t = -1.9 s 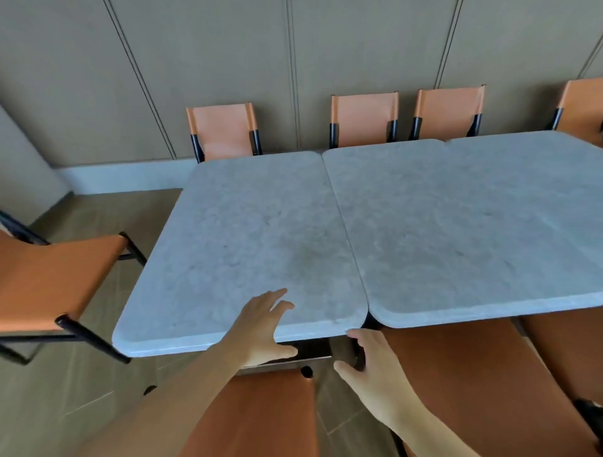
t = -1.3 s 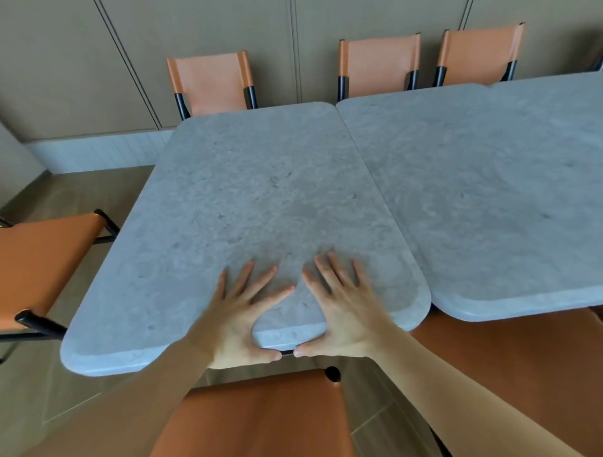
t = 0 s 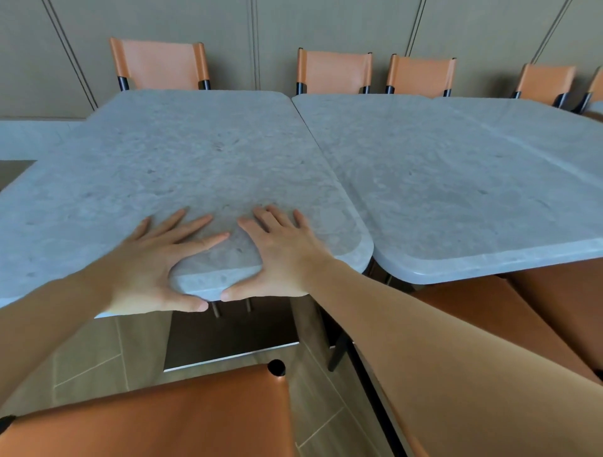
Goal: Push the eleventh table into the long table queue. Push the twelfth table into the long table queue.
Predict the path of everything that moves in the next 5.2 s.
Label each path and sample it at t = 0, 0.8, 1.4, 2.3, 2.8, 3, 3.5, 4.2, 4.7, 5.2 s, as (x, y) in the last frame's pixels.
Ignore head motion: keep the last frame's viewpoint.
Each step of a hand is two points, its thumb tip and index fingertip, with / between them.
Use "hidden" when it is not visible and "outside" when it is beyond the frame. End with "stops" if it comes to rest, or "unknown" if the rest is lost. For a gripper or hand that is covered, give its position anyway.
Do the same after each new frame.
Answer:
gray marble-top table: (433, 170) (428, 168) (426, 167) (421, 166) (420, 163) (422, 160) (399, 160) stops
left hand: (208, 311)/(225, 228) (490, 262)/(445, 203) (494, 275)/(459, 208) (486, 266)/(452, 205) (485, 261)/(450, 202) (485, 260)/(448, 200) outside unknown
right hand: (225, 295)/(239, 218) (506, 224)/(498, 207) (519, 226)/(504, 203) (508, 222)/(498, 197) (506, 218)/(494, 197) (507, 220)/(499, 199) outside unknown

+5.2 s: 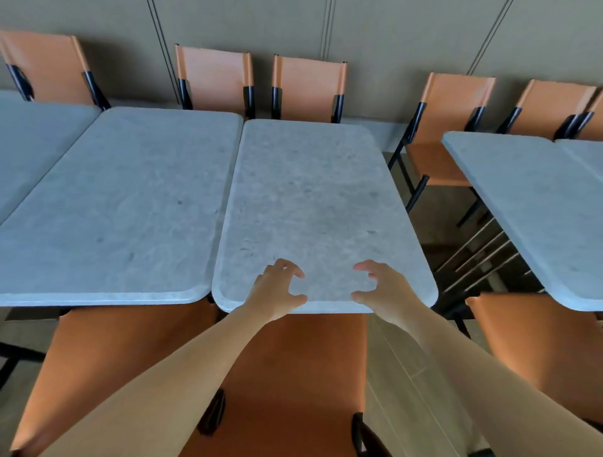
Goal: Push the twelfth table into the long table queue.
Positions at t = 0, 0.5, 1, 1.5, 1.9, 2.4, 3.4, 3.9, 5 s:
gray marble-top table: (316, 203) (316, 203) (318, 209) (328, 216) (328, 217) (329, 212) (344, 194) (347, 196) (328, 202)
left hand: (305, 296)/(304, 276) (318, 305)/(314, 264) (324, 315)/(319, 264) (321, 317)/(321, 266) (319, 313)/(321, 265) (320, 295)/(321, 250) (339, 269)/(320, 259) (337, 262)/(331, 281) (366, 258)/(335, 259)
right hand: (354, 293)/(352, 265) (356, 308)/(359, 271) (349, 321)/(349, 262) (341, 317)/(350, 267) (342, 315)/(352, 269) (342, 296)/(349, 250) (372, 275)/(372, 274) (393, 255)/(417, 242) (452, 236)/(445, 231)

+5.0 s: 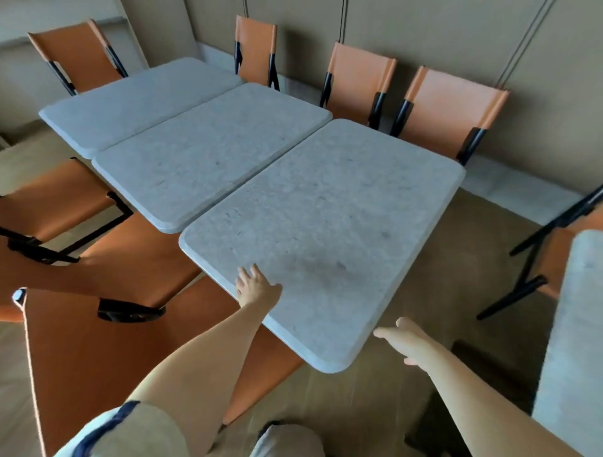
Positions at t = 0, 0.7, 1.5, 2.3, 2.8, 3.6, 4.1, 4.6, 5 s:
gray marble-top table: (330, 226) (330, 226) (314, 203) (309, 194) (305, 189) (321, 190) (310, 164) (315, 150) (310, 146)
left hand: (278, 286)/(252, 268) (326, 239)/(304, 238) (259, 201)/(236, 201) (260, 205)/(238, 206) (256, 199)/(234, 198) (258, 200)/(238, 201) (326, 124)/(308, 124) (321, 130)/(305, 127) (321, 136)/(305, 131)
right hand: (377, 332)/(393, 326) (376, 212)/(387, 206) (278, 185)/(282, 175) (270, 185)/(276, 171) (268, 185)/(275, 172) (358, 163)/(348, 154) (345, 140)/(352, 131) (345, 133)/(349, 129) (341, 126)/(348, 133)

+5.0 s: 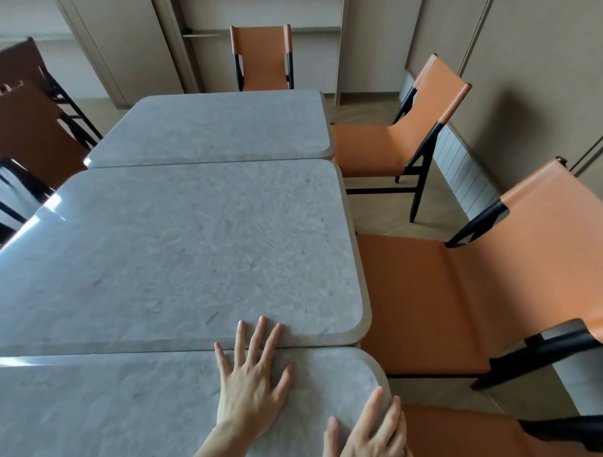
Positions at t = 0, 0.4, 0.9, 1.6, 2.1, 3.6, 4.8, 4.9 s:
gray marble-top table: (170, 419) (165, 442) outside outside stops
left hand: (290, 370)/(278, 329) (289, 366)/(277, 328) (289, 366)/(277, 327) outside unknown
right hand: (333, 404)/(370, 404) (330, 424)/(374, 403) (336, 424)/(380, 401) unknown

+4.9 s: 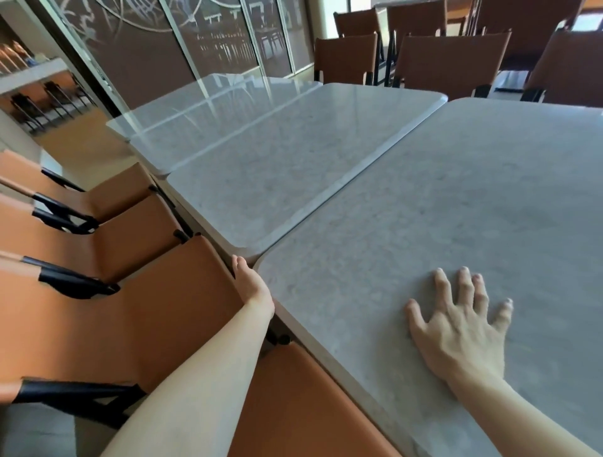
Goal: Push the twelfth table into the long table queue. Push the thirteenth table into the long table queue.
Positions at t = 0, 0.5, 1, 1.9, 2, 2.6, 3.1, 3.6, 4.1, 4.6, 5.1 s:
gray marble-top table: (471, 236) (495, 243) (470, 237) (467, 233) (467, 232) (480, 240) (491, 232) (448, 221) stops
left hand: (236, 258)/(230, 256) (276, 267)/(249, 264) (275, 262)/(248, 258) (275, 262)/(253, 261) (276, 261)/(256, 261) (276, 266)/(258, 269) (278, 259)/(259, 260) (307, 294)/(305, 285) unknown
right hand: (413, 299)/(442, 269) (420, 296)/(441, 268) (412, 295)/(443, 261) (413, 294)/(443, 259) (411, 294)/(443, 259) (413, 292)/(444, 256) (415, 290)/(446, 260) outside/(470, 449) unknown

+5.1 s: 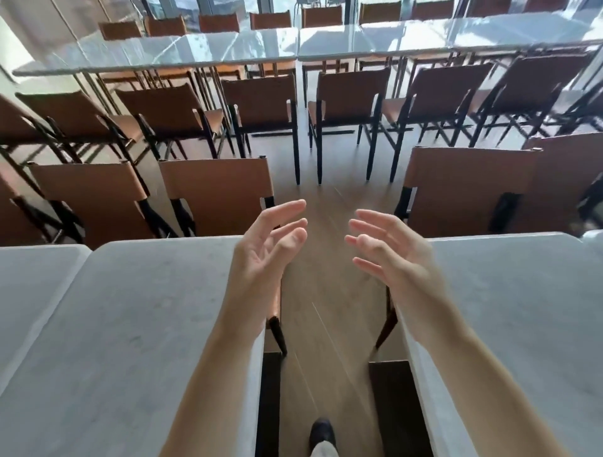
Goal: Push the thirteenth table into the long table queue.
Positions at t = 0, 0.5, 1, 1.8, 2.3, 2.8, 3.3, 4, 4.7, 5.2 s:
left hand: (303, 228)/(305, 201) (265, 130)/(273, 125) (295, 45)/(297, 48) outside/(266, 1) outside outside (110, 23)/(103, 23) outside outside outside
right hand: (357, 235)/(357, 211) (316, 116)/(310, 110) (323, 50)/(319, 41) (278, 3)/outside outside outside (107, 18)/(99, 16) outside outside outside

